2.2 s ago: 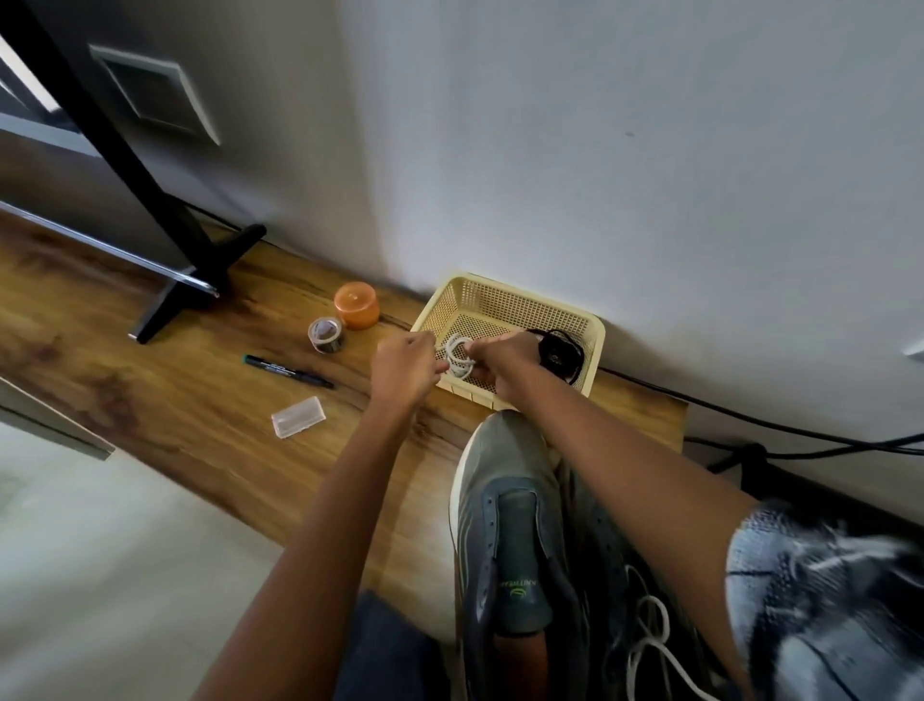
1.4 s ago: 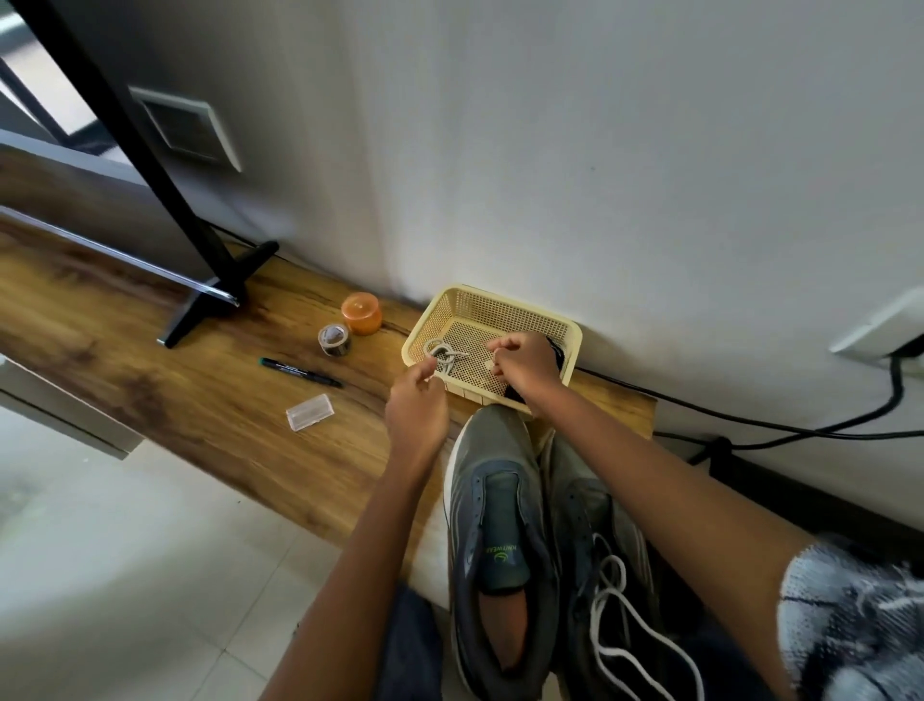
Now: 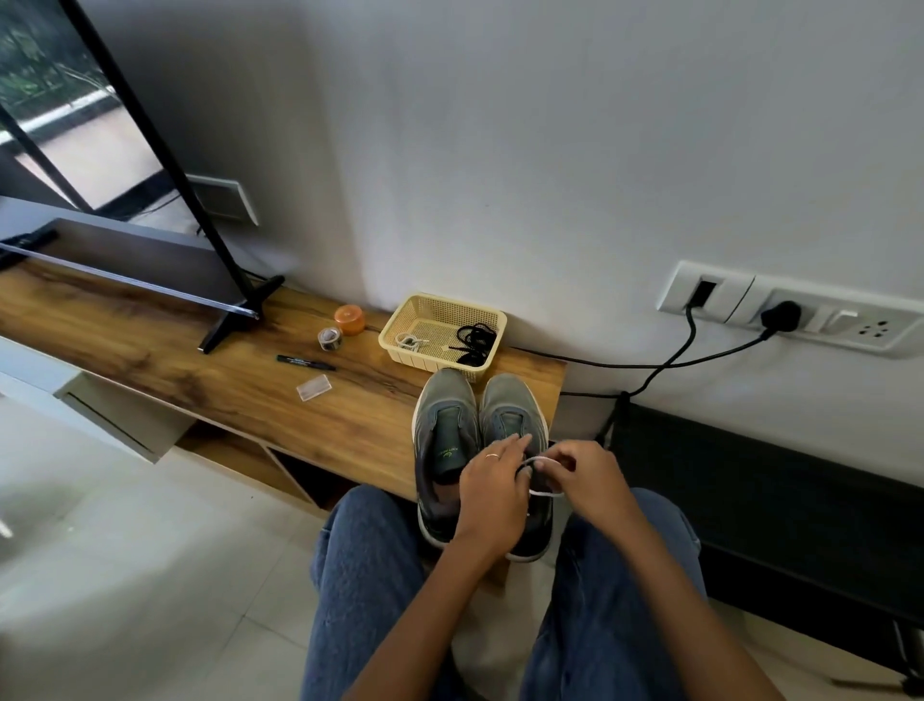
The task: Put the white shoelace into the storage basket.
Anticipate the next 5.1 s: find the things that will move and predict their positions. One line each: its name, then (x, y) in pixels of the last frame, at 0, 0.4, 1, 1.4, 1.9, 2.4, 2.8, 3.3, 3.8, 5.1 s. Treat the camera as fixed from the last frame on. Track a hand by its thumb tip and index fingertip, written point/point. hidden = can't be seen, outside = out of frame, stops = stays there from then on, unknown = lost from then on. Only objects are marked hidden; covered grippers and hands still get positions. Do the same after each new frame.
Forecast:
white shoelace: (537, 465) (539, 426) (561, 414) (574, 424) (507, 458) (541, 426) (543, 440) (527, 434) (550, 427) (537, 429)
left hand: (525, 459)/(528, 426) (517, 407)/(545, 415) (510, 462)/(533, 477) (510, 495)/(526, 518) (457, 366)/(457, 340) (490, 445)/(520, 445) (521, 420)/(541, 461) (503, 418)/(523, 448) (502, 467)/(525, 485) (515, 465)/(553, 459)
right hand: (537, 460)/(535, 471) (576, 364)/(566, 372) (671, 316)/(658, 315) (687, 319)/(677, 321) (538, 502)/(537, 512) (563, 376)/(552, 391) (542, 400)/(533, 415) (532, 401)/(519, 414) (649, 341)/(628, 338) (561, 353)/(540, 366)

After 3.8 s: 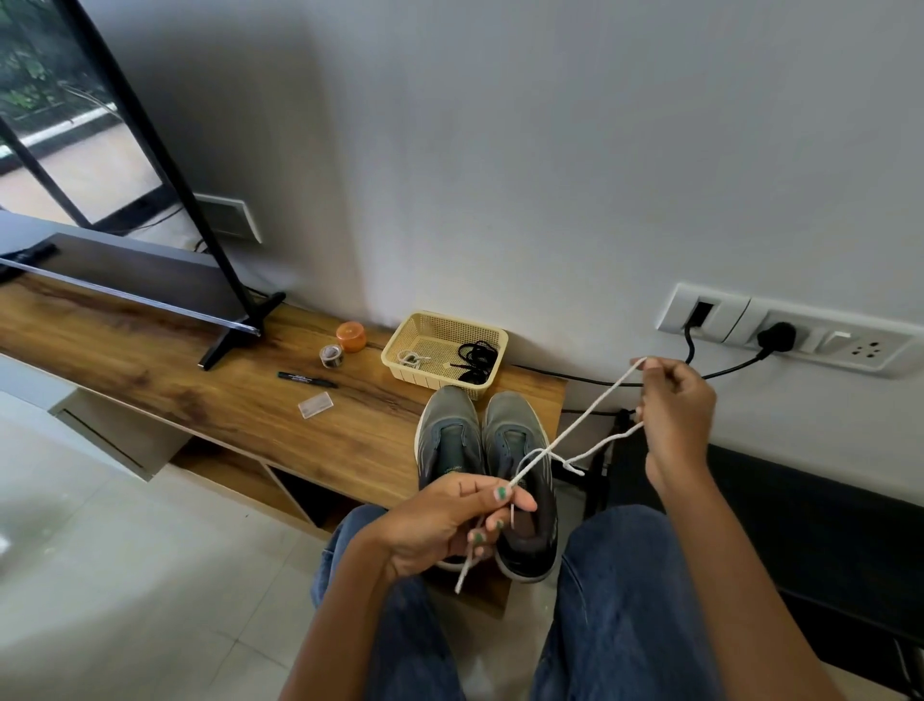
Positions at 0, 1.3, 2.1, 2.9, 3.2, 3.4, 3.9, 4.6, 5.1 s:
white shoelace: (554, 447) (543, 448) (492, 455) (495, 448) (492, 435) (475, 431) (497, 448) (478, 432) (491, 449)
left hand: (512, 488)/(535, 506) (524, 486)/(563, 479) (477, 444)/(505, 467) (486, 442)/(511, 463) (484, 425)/(522, 442) (461, 407)/(495, 392) (484, 442)/(515, 467) (472, 428)/(501, 442) (488, 441)/(506, 471)
right hand: (653, 363)/(632, 359) (570, 375)/(549, 387) (493, 427)/(503, 455) (497, 427)/(506, 455) (524, 399)/(528, 438) (490, 450)/(496, 486) (518, 404)/(517, 431) (478, 475)/(479, 492) (491, 454)/(498, 455)

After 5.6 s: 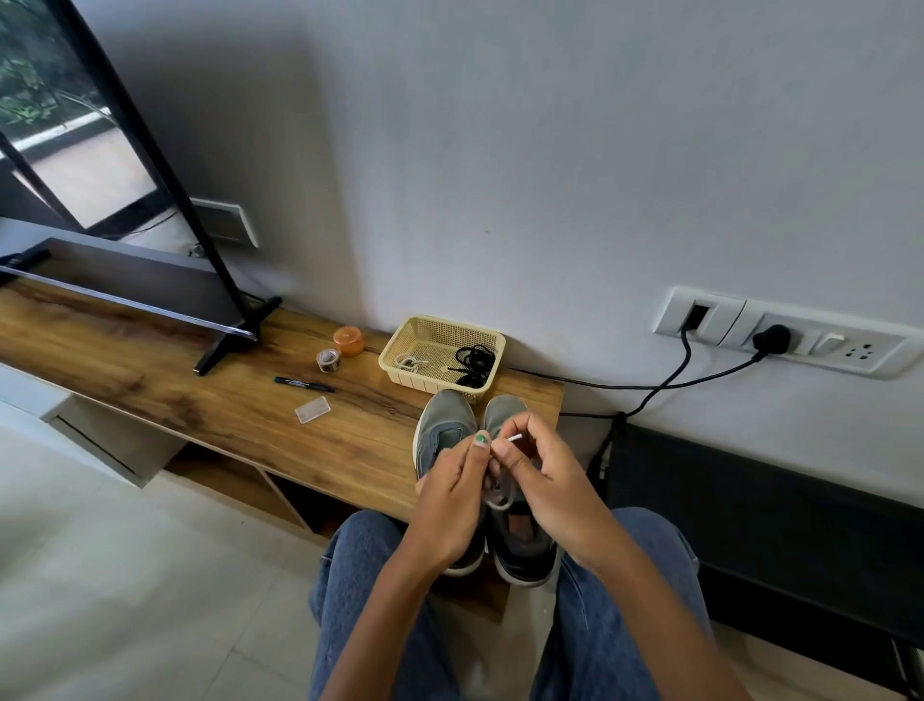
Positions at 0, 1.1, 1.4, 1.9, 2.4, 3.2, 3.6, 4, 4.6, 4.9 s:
white shoelace: (497, 463) (496, 467) (484, 453) (489, 465) (487, 466) (484, 466) (507, 470) (488, 464) (480, 448) (470, 429)
left hand: (484, 433)/(502, 472) (486, 451)/(488, 453) (478, 450)/(480, 446) (477, 443)/(500, 449) (473, 444)/(505, 449) (468, 441)/(490, 472) (500, 448)/(512, 484) (478, 442)/(493, 465) (467, 441)/(475, 438) (468, 440)/(469, 425)
right hand: (490, 441)/(490, 447) (497, 457)/(491, 459) (488, 462)/(482, 460) (500, 457)/(483, 466) (487, 469)/(482, 431) (506, 441)/(498, 434) (531, 418)/(528, 410) (500, 449)/(486, 447) (486, 439)/(475, 448) (481, 428)/(470, 427)

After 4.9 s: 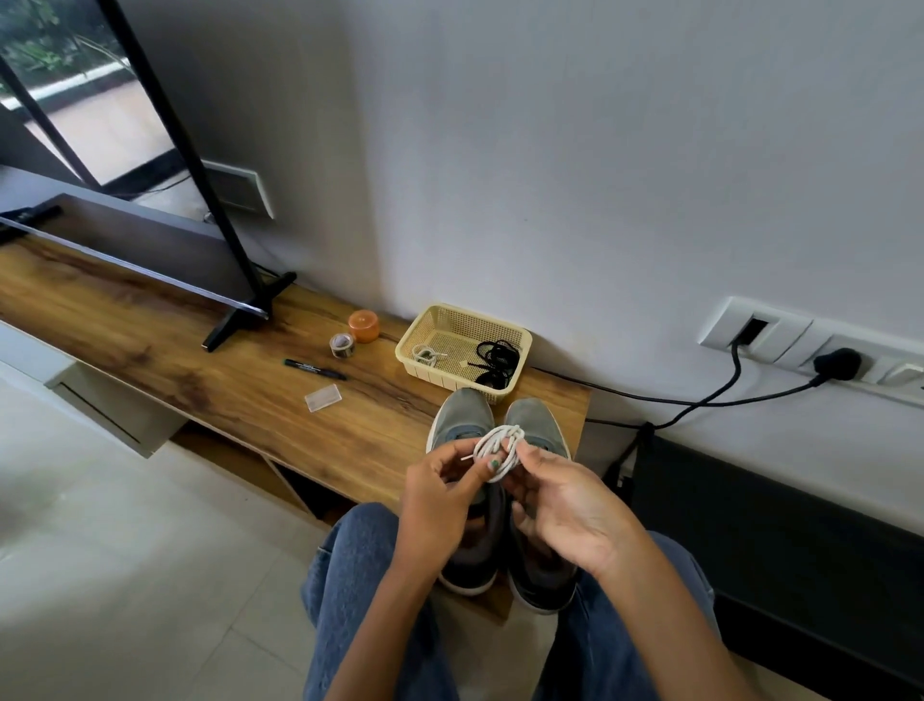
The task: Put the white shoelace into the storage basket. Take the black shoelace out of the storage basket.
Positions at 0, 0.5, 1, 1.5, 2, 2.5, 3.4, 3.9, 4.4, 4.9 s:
white shoelace: (500, 451) (462, 373) (447, 343) stops
black shoelace: (498, 354) (498, 354) (498, 354) (498, 354) (492, 350) (488, 351) (502, 323) (574, 245) (609, 354) (590, 426)
left hand: (495, 459)/(497, 442) (464, 375)/(465, 377) (436, 345)/(431, 336) (438, 364)/(433, 345) (461, 392)/(450, 367) (493, 450)/(468, 433) (488, 439)/(456, 419) (548, 364)/(504, 328) (576, 383)/(602, 391) (470, 354)/(498, 368)
right hand: (510, 447)/(497, 444) (465, 366)/(472, 364) (454, 339)/(457, 338) (460, 350)/(454, 350) (504, 338)/(490, 336) (509, 350)/(502, 354) (520, 310)/(514, 302) (578, 240)/(579, 233) (601, 362)/(611, 335) (650, 374)/(635, 375)

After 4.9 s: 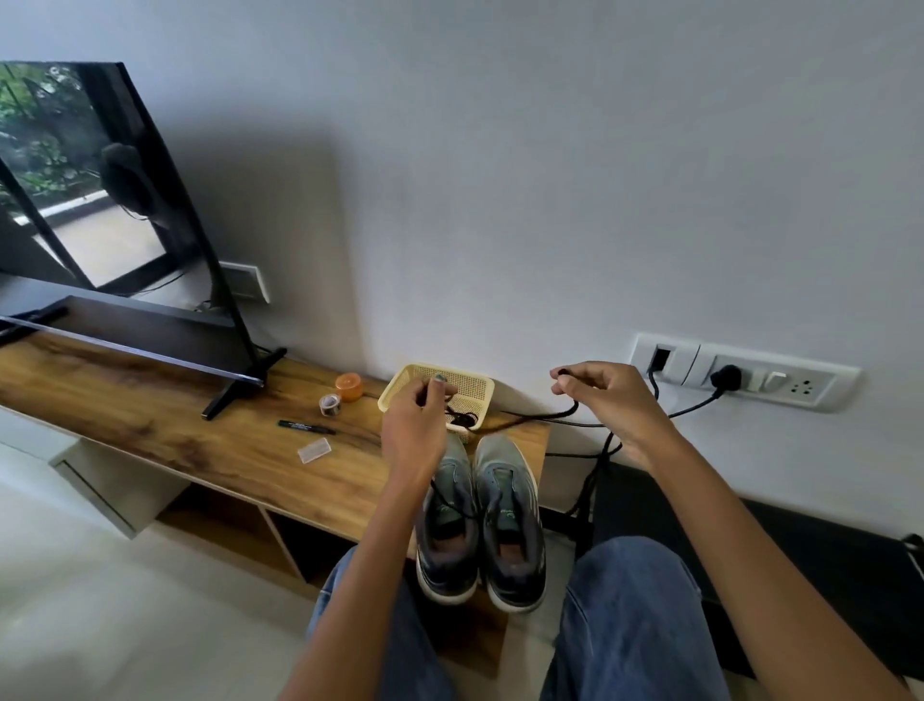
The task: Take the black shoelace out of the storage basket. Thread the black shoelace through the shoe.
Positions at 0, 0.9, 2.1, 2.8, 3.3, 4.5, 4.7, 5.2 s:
black shoelace: (523, 418) (508, 414) (440, 433) (438, 477) (424, 481) (422, 490) stops
left hand: (434, 375)/(456, 385) (494, 408)/(508, 405) (341, 420)/(343, 416) (532, 452)/(538, 445) (492, 461)/(496, 461) (513, 470)/(505, 470) stops
right hand: (559, 377)/(550, 379) (555, 406)/(546, 400) (610, 443)/(609, 447) (541, 446)/(539, 443) (519, 472)/(522, 476) (526, 478)/(521, 479) stops

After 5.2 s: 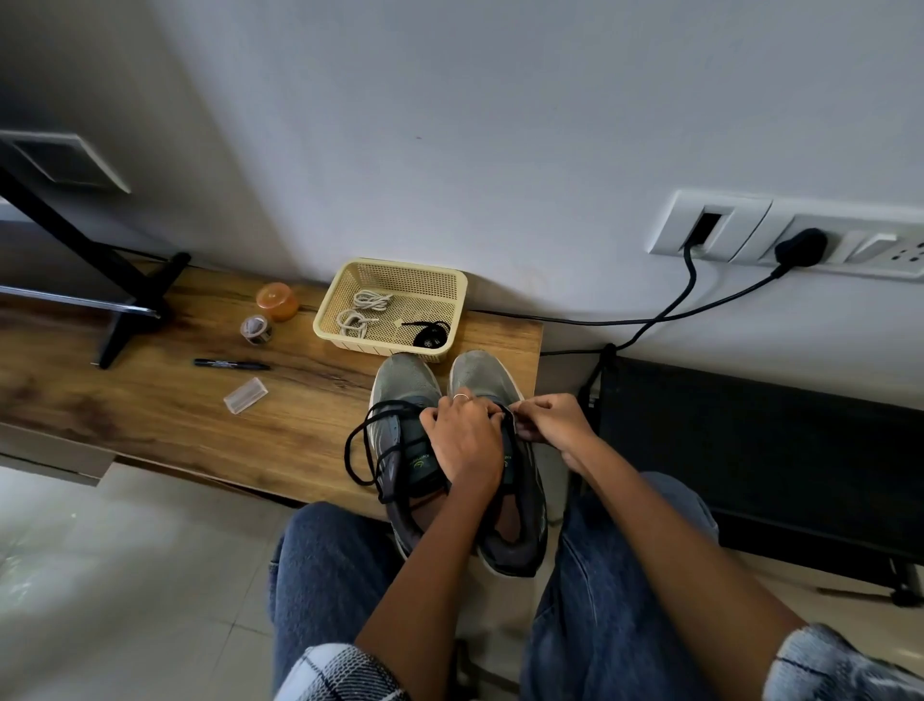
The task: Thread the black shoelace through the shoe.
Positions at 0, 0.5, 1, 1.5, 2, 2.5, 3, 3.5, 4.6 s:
black shoelace: (383, 441) (383, 440) (384, 441) (384, 440) (389, 438) (389, 437) (387, 432) (522, 402) (487, 405)
left hand: (496, 407)/(487, 408) (494, 407)/(490, 408) (494, 405)/(492, 404) (499, 411)/(491, 407) (498, 413)/(487, 409) (497, 413)/(482, 406) (485, 420)/(465, 399) (483, 423)/(470, 403) (431, 348)/(437, 378)
right hand: (515, 405)/(510, 410) (512, 410)/(510, 411) (514, 400)/(506, 409) (563, 405)/(549, 402) (661, 399)/(653, 389) (540, 388)/(539, 385) (520, 405)/(516, 404) (595, 393)/(591, 387) (529, 391)/(516, 380)

